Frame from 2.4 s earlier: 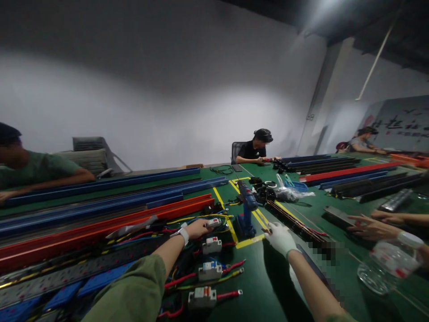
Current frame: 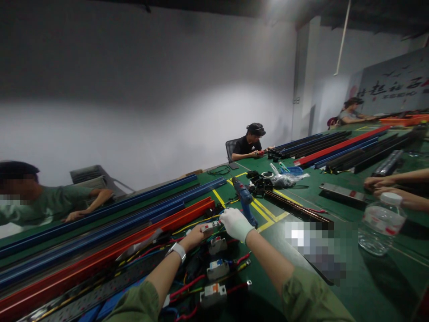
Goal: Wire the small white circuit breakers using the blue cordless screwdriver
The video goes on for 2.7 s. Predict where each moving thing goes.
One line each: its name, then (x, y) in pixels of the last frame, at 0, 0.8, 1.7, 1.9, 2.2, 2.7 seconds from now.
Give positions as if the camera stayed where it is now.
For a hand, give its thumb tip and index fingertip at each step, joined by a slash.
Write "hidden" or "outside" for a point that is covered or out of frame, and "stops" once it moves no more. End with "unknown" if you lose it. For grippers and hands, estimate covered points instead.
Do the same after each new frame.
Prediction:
blue cordless screwdriver: (245, 199) (245, 199) (248, 203) (251, 212) (258, 232) (254, 233)
right hand: (224, 220)/(224, 224) (239, 221)/(234, 214) (238, 202)/(240, 202) unknown

